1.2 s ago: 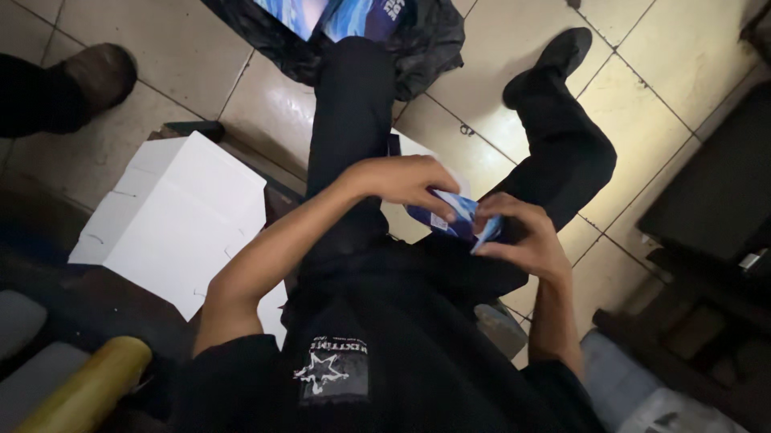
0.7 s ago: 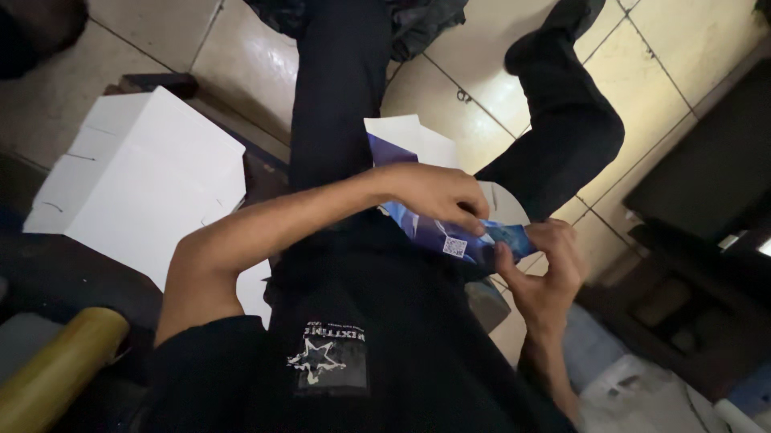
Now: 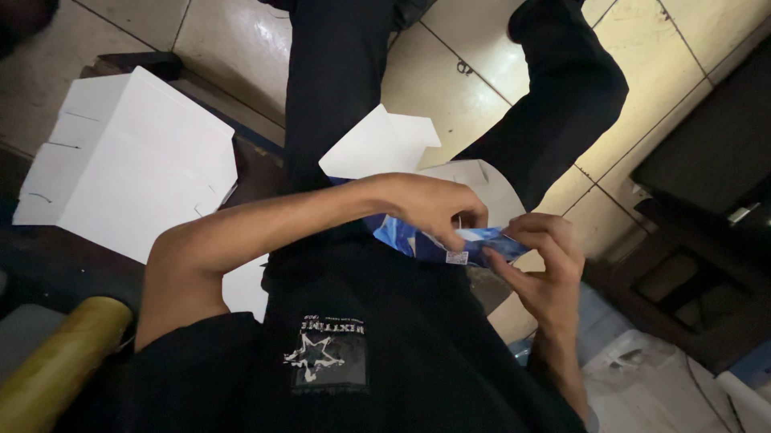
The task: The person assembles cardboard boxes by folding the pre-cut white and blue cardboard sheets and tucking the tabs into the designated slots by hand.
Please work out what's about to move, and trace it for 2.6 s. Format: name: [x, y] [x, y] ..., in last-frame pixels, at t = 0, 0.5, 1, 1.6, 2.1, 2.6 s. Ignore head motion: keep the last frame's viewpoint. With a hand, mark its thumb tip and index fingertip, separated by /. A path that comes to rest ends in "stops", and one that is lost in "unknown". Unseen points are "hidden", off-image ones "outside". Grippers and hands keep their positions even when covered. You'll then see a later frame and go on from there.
blue and white cardboard box: [434, 198] [424, 192] [433, 155] [427, 151] [431, 148] [434, 162]
left hand: [456, 247]/[468, 239] [452, 244]/[462, 224] [415, 208]/[439, 188] [428, 207]/[449, 182] [436, 216]/[434, 199] [437, 203]/[433, 197]
right hand: [486, 252]/[507, 239] [467, 245]/[492, 229] [446, 227]/[453, 212] [441, 220]/[447, 205] [452, 211]/[469, 197] [470, 213]/[494, 191]

